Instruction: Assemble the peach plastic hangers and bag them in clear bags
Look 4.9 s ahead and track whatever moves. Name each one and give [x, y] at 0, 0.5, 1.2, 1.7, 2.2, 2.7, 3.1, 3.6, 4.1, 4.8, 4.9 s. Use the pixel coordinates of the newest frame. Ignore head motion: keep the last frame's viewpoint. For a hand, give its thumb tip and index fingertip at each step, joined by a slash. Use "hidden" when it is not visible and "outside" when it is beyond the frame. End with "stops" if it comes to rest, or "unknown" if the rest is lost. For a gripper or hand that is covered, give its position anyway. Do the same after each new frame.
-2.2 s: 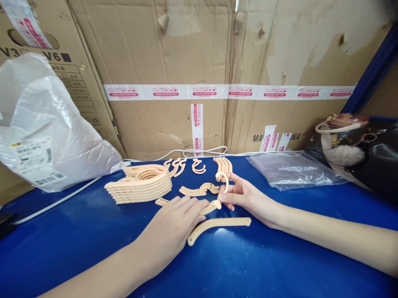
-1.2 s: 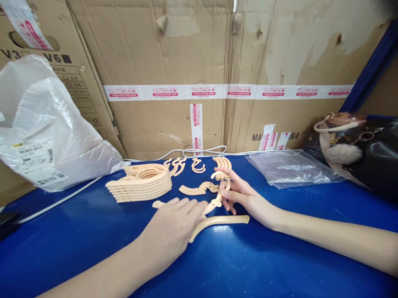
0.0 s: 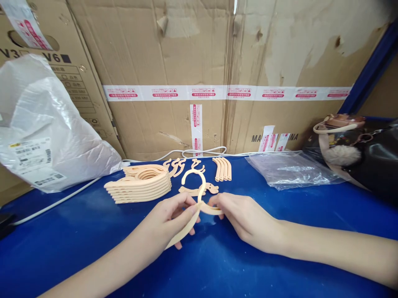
peach plastic hanger hook: [199, 175] [200, 178] [203, 184] [198, 179] [200, 182] [211, 190] [209, 204] [208, 189] [218, 188] [221, 201] [220, 202]
curved peach hanger arm: [182, 233] [175, 239] [169, 245] [167, 247] [170, 242] [169, 225] [172, 222] [174, 225] [220, 229] [221, 214] [215, 212]
curved peach hanger arm: [219, 211] [223, 208] [219, 213] [218, 218] [218, 218] [224, 210] [219, 201] [217, 198] [228, 181] [222, 193] [218, 193]
left hand: [205, 205]/[198, 216] [206, 203]/[203, 206] [207, 203]/[207, 206] [206, 205]/[201, 211] [209, 209]/[200, 217] [204, 213]/[197, 228] [207, 220]/[194, 227] [210, 225]/[197, 231] [207, 226]/[216, 217] [178, 209]/[185, 208] [173, 211]/[186, 204]
right hand: [221, 208]/[210, 210] [213, 213]/[217, 218] [214, 218]/[209, 213] [213, 225]/[204, 212] [214, 224]/[209, 217] [214, 220]/[217, 219] [215, 213]/[213, 205] [225, 200]/[220, 205] [235, 192]/[221, 191] [226, 194]/[219, 198] [220, 209]/[217, 206]

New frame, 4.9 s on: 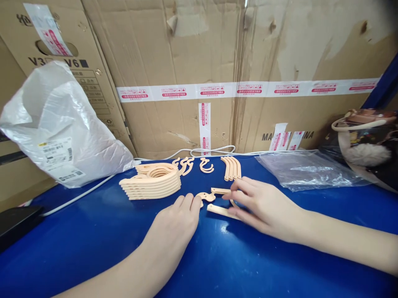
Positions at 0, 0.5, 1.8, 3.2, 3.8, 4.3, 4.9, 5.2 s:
peach plastic hanger hook: [233, 203] [232, 193] [238, 190] [233, 200] [230, 203] [233, 203] [234, 200] [231, 199]
curved peach hanger arm: [227, 213] [227, 224] [232, 216] [230, 223] [226, 229] [230, 233] stops
curved peach hanger arm: [230, 193] [238, 182] [246, 178] [238, 191] [235, 194] [239, 191] [240, 187] [237, 185]
small notched peach hanger extension: [203, 197] [200, 209] [212, 212] [212, 225] [204, 237] [207, 243] [214, 230] [210, 233]
left hand: [185, 210]/[197, 204] [192, 198]/[198, 197] [213, 211]/[211, 232] [217, 227]/[203, 224] [218, 235]/[200, 236] [218, 240]/[205, 242] [219, 227]/[211, 240] [220, 228]/[210, 241]
right hand: [233, 209]/[229, 206] [234, 227]/[233, 226] [233, 222]/[225, 211] [231, 230]/[230, 231] [227, 237]/[231, 240] [233, 240]/[223, 232] [233, 237]/[223, 227] [233, 237]/[227, 224]

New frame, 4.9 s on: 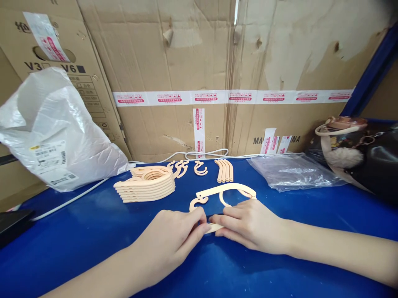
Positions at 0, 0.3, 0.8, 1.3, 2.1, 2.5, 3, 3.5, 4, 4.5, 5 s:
peach plastic hanger hook: [222, 199] [220, 197] [215, 201] [220, 180] [221, 180] [221, 183] [219, 190] [217, 220] [216, 218] [205, 230] [203, 214]
curved peach hanger arm: [220, 227] [219, 226] [220, 219] [215, 229] [218, 225] [221, 225] [224, 225] [227, 240] [221, 251] [186, 255] [196, 206]
curved peach hanger arm: [228, 187] [225, 185] [216, 190] [225, 174] [227, 174] [226, 176] [223, 181] [217, 204] [229, 221] [215, 246] [204, 221]
small notched peach hanger extension: [202, 225] [199, 228] [195, 219] [157, 212] [214, 215] [216, 215] [212, 218] [209, 219] [207, 221] [200, 221] [208, 203]
small notched peach hanger extension: [195, 203] [195, 203] [195, 203] [195, 203] [195, 203] [195, 203] [195, 203] [195, 203] [195, 203] [195, 189] [244, 183]
left hand: [208, 223]/[201, 235] [208, 224]/[200, 236] [199, 217]/[195, 225] [187, 243]/[190, 237] [185, 216]/[204, 224] [204, 233]/[208, 227] [204, 227]/[213, 226] [201, 239]/[213, 238] [191, 234]/[219, 243] [198, 225]/[197, 224] [194, 206]/[200, 208]
right hand: [220, 231]/[212, 224] [219, 231]/[216, 220] [226, 197]/[223, 200] [229, 186]/[221, 186] [232, 184]/[224, 185] [232, 185]/[225, 187] [229, 190]/[222, 192] [225, 211]/[220, 218] [221, 196]/[212, 197] [210, 182]/[211, 184] [254, 165]/[250, 167]

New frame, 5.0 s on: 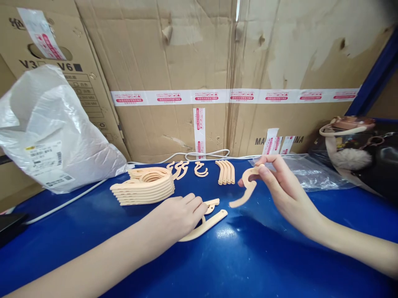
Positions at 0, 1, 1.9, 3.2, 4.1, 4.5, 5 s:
curved peach hanger arm: [196, 211] [197, 197] [188, 202] [189, 202] [189, 204] [190, 203] [193, 199]
curved peach hanger arm: [204, 228] [203, 232] [212, 223] [214, 223] [217, 227] [215, 228] [213, 234]
small notched peach hanger extension: [208, 208] [201, 201] hidden hidden hidden hidden hidden
small notched peach hanger extension: [248, 187] [238, 204] [232, 206] [236, 217] [242, 225] [243, 225] [245, 230]
left hand: [194, 211]/[199, 213] [192, 203]/[198, 201] [216, 225]/[214, 229] [216, 228]/[217, 230] [217, 231]/[216, 238] [218, 234]/[214, 240] [209, 221]/[211, 227]
right hand: [258, 168]/[254, 170] [238, 205]/[228, 202] [234, 209]/[230, 216] [231, 222]/[238, 228] [233, 226]/[241, 229] [233, 227]/[242, 231] [237, 234]/[240, 233]

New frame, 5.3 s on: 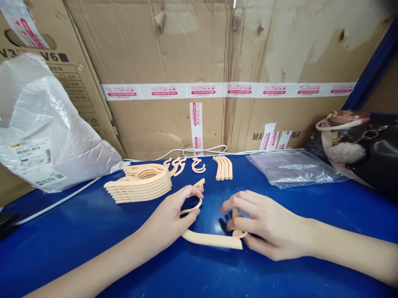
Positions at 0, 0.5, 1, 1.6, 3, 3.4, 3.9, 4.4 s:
peach plastic hanger hook: [195, 207] [193, 211] [210, 209] [215, 214] [166, 160] [140, 161] [141, 164] [144, 167]
curved peach hanger arm: [188, 195] [189, 197] [191, 217] [215, 238] [174, 178] [143, 170] [144, 173] [141, 177]
curved peach hanger arm: [210, 240] [213, 246] [221, 225] [231, 216] [178, 153] [147, 156] [148, 160] [149, 163]
small notched peach hanger extension: [200, 188] [196, 187] [199, 200] [202, 219] [148, 174] hidden hidden hidden
small notched peach hanger extension: [236, 225] [219, 229] [225, 203] [216, 204] [154, 160] hidden hidden hidden
left hand: [194, 209]/[203, 202] [202, 207]/[203, 203] [189, 203]/[205, 197] [205, 237]/[215, 195] [169, 186]/[173, 154] [138, 169]/[143, 154] [139, 173]/[145, 157] [142, 175]/[149, 160]
right hand: [241, 231]/[230, 232] [238, 243]/[225, 236] [241, 205]/[225, 207] [234, 228]/[222, 213] [235, 219]/[223, 209] [234, 237]/[218, 213] unknown

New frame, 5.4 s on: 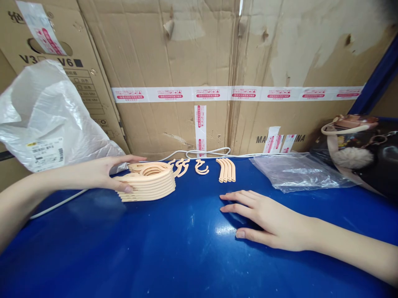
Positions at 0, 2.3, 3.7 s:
left hand: [138, 180]/[145, 159] [128, 153]/[135, 154] [160, 175]/[186, 156]

